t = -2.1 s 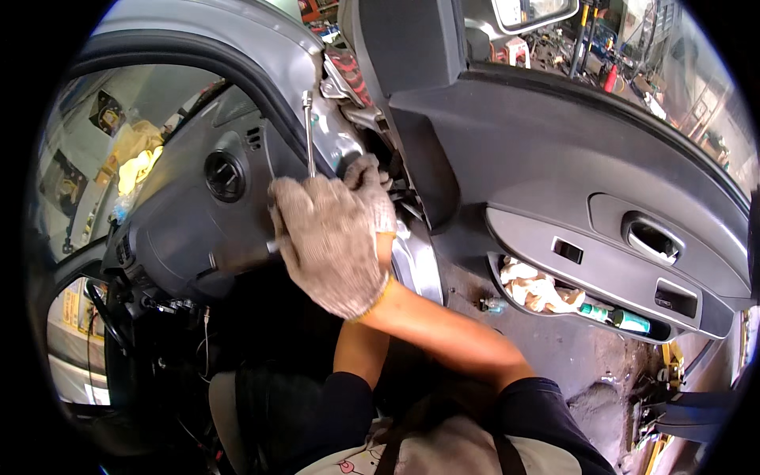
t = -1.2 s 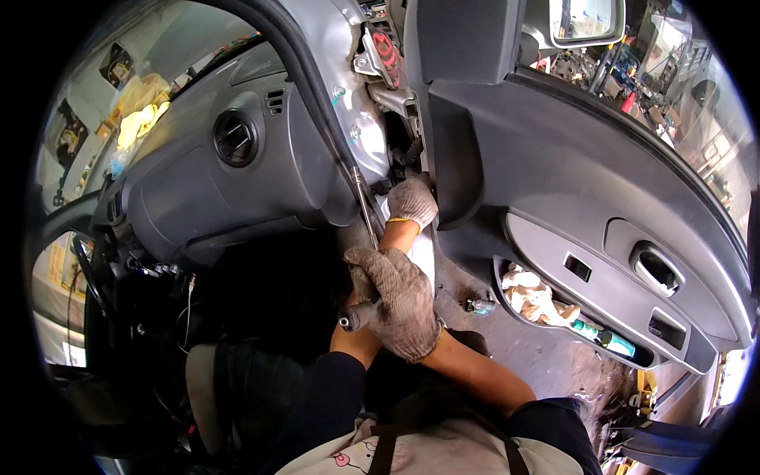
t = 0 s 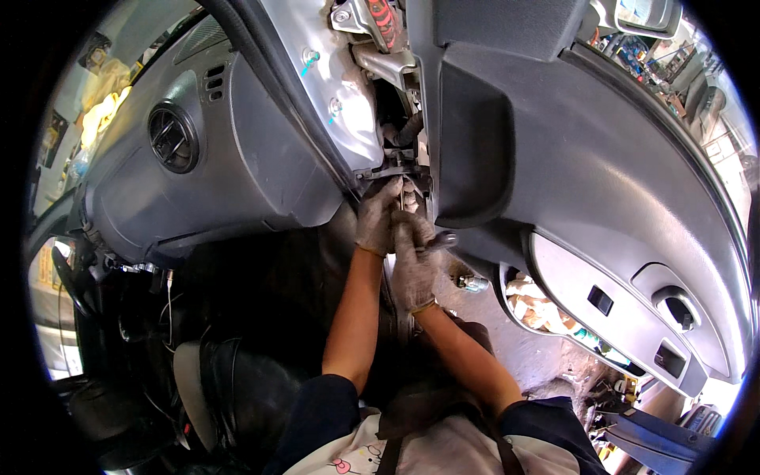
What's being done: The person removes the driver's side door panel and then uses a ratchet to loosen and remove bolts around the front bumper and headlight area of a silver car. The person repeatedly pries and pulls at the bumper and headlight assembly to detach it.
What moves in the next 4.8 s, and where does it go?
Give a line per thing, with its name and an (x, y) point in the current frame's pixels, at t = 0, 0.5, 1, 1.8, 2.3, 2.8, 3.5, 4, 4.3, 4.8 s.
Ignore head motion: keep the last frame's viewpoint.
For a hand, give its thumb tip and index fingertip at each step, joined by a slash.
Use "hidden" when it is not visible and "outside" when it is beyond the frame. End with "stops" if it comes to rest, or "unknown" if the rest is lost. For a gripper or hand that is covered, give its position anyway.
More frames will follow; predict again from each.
ratchet wrench with long socket extension: (404, 214) (406, 210) (398, 202) (417, 224) (418, 209) (405, 218) (405, 220) (419, 241) (471, 341) (549, 371)
left hand: (395, 178)/(405, 182) (395, 177)/(405, 182) (395, 173)/(409, 178) (405, 171)/(421, 176) (378, 236)/(387, 232) (340, 228)/(352, 225) (344, 226)/(358, 223) (356, 214)/(367, 210) (589, 353)/(624, 328) (640, 348)/(646, 331)
right hand: (402, 224)/(398, 214) (409, 219)/(405, 208) (381, 224)/(395, 191) (425, 238)/(409, 216) (397, 235)/(414, 207) (400, 219)/(397, 222) (396, 217)/(400, 221) (417, 254)/(416, 254) (488, 347)/(482, 340) (568, 376)/(561, 370)

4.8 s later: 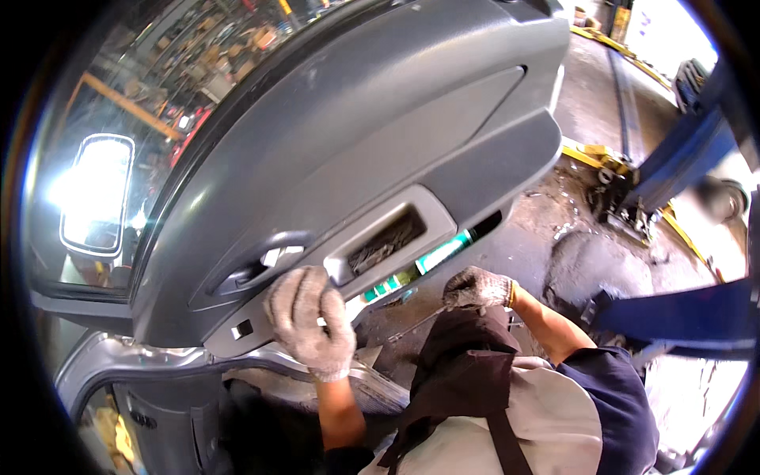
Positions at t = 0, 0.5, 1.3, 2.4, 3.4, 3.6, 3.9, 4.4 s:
ratchet wrench with long socket extension: (427, 319) (539, 260) (586, 239) (515, 208) (413, 197) (386, 215) (382, 230) (331, 208)
silver car door with grey inner panel: (297, 178) (297, 178) (294, 176) (298, 316) (242, 461) (241, 463) (240, 464) (185, 406)
left hand: (328, 289)/(317, 273) (351, 357)/(344, 311) (360, 255)/(344, 259) (547, 350)/(533, 360) outside outside outside (309, 456)/outside
right hand: (449, 302)/(446, 302) (540, 239)/(538, 242) (594, 223)/(584, 219) (503, 189)/(514, 192) (411, 180)/(425, 184) (385, 200)/(397, 201) (377, 214)/(388, 209) (326, 196)/(336, 195)

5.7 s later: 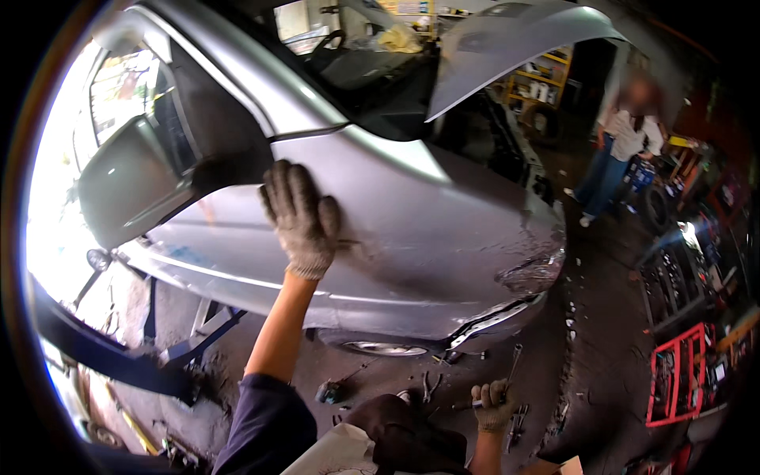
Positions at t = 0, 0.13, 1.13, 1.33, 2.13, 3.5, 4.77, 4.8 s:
ratchet wrench with long socket extension: (508, 382) (529, 356) (569, 298) (572, 291) (574, 294) (517, 344) (469, 303) (469, 304)
left hand: (325, 198)/(295, 165) (339, 193)/(304, 160) (499, 190)/(481, 172) (501, 198)/(495, 186) (540, 215)/(534, 206) (515, 320)/(539, 299) (495, 274)/(515, 292) (496, 274)/(516, 292)
right hand: (516, 380)/(504, 395) (537, 358)/(523, 373) (562, 287)/(559, 289) (562, 288)/(560, 289) (549, 282)/(554, 297) (561, 226)/(556, 202) (562, 226)/(545, 195) (563, 227)/(546, 195)

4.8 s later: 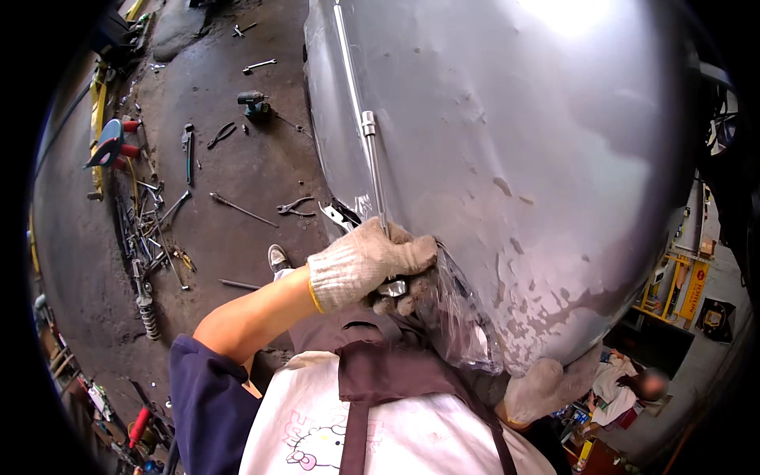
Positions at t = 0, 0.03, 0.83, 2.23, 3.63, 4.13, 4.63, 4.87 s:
ratchet wrench with long socket extension: (380, 204) (378, 204) (377, 240) (233, 283) (242, 261) stops
long screwdriver-style pry bar: (243, 210) (243, 210) (243, 210) (243, 210) (251, 339) (586, 363) (591, 365) (612, 337)
left hand: (444, 242)/(416, 288) (443, 245)/(416, 290) (442, 274)/(428, 307) (254, 279)/(261, 290) (173, 281)/(209, 300) (448, 346)/(434, 258) (428, 330)/(374, 248) (447, 312)/(419, 253)
right hand: (550, 367)/(585, 317) (549, 370)/(586, 318) (586, 345)/(620, 333) (287, 268)/(293, 270) (278, 376)/(302, 357) (523, 420)/(533, 417) (590, 384)/(602, 371) (628, 363)/(642, 357)

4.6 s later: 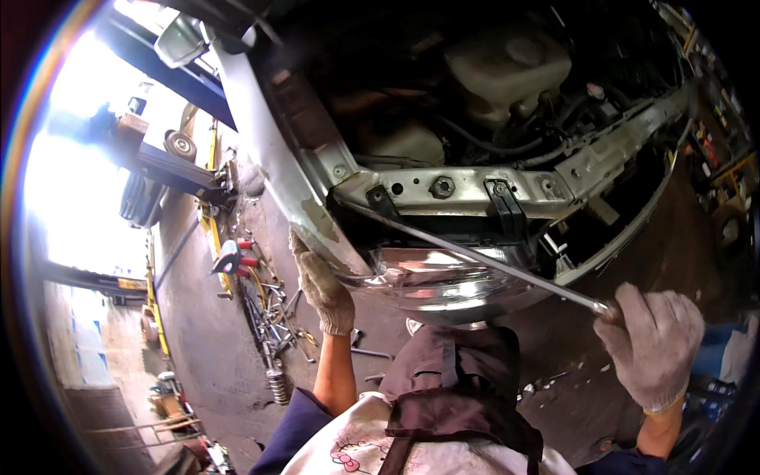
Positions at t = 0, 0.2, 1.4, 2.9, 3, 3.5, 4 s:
long screwdriver-style pry bar: (493, 264) (478, 202) (481, 160) (543, 117) (549, 113) (528, 125) (535, 116)
left hand: (302, 253)/(295, 228) (324, 247)/(306, 221) (347, 246)/(325, 222) (372, 285)/(357, 255) (373, 287)/(359, 256) (344, 253)/(319, 217) (360, 271)/(329, 225)
right hand: (596, 321)/(628, 299) (582, 236)/(604, 207) (585, 164)/(575, 133) (618, 128)/(602, 100) (622, 126)/(603, 97) (606, 133)/(592, 108) (605, 131)/(587, 104)

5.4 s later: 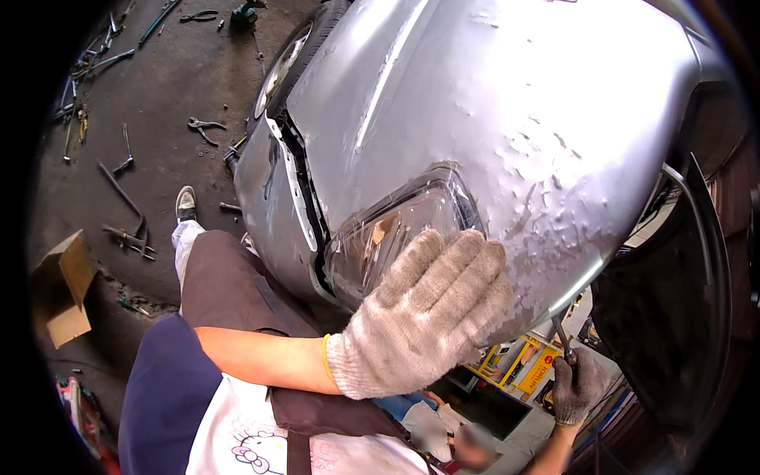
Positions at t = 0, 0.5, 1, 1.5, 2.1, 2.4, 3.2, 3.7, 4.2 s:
long screwdriver-style pry bar: (559, 329) (551, 322) (541, 313) (542, 302) (560, 313) (573, 340) (568, 331) (562, 338) (548, 309)
left hand: (477, 349)/(493, 285) (471, 349)/(508, 272) (486, 352)/(539, 276) (587, 213)/(606, 156) (589, 321)/(590, 280) (539, 352)/(539, 335) (544, 346)/(540, 328) (556, 356)/(540, 339) (578, 293)/(612, 252)
right hand: (558, 359)/(570, 360) (556, 354)/(569, 355) (549, 353)/(566, 350) (553, 344)/(566, 346) (562, 340)/(571, 347) (564, 342)/(573, 343) (561, 339)/(572, 339) (552, 347)/(563, 345) (549, 343)/(561, 347)

